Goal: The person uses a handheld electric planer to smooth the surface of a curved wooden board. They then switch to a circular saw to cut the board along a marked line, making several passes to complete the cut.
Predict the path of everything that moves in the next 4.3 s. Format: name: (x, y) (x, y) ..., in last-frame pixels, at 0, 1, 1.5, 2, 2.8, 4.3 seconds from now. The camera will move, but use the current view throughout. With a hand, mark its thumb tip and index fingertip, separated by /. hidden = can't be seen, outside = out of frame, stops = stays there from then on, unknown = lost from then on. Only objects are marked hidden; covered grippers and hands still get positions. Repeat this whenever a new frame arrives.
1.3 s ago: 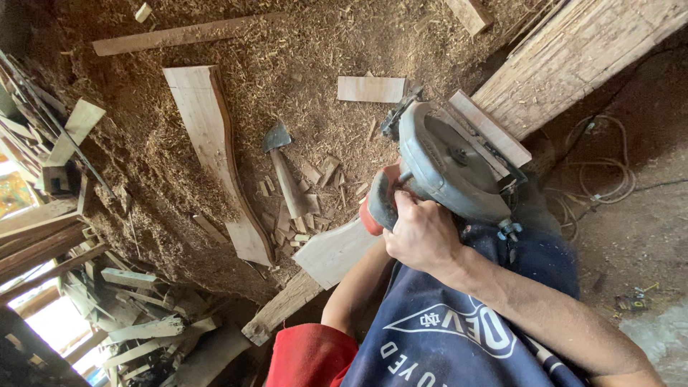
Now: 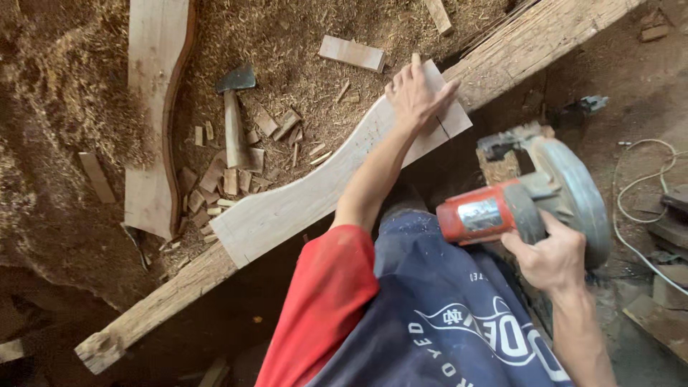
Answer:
red and grey circular saw: (532, 202) (492, 193) (505, 190) (489, 203) (458, 207) (447, 194)
stacked pale curved wooden boards: (344, 172) (339, 165) (193, 192) (315, 176) (374, 162) (378, 158)
pale rectangular wood offcut: (447, 99) (299, 90) stops
left hand: (452, 82)/(411, 52) (295, 146)/(275, 196) (225, 144)/(170, 179) (322, 194)/(328, 142) (387, 179)/(350, 130) (381, 176)/(346, 132)
right hand: (507, 230)/(518, 209) (498, 227)/(501, 217) (515, 222)/(515, 214) (476, 234)/(487, 218) (417, 241)/(425, 231) (401, 233)/(408, 225)

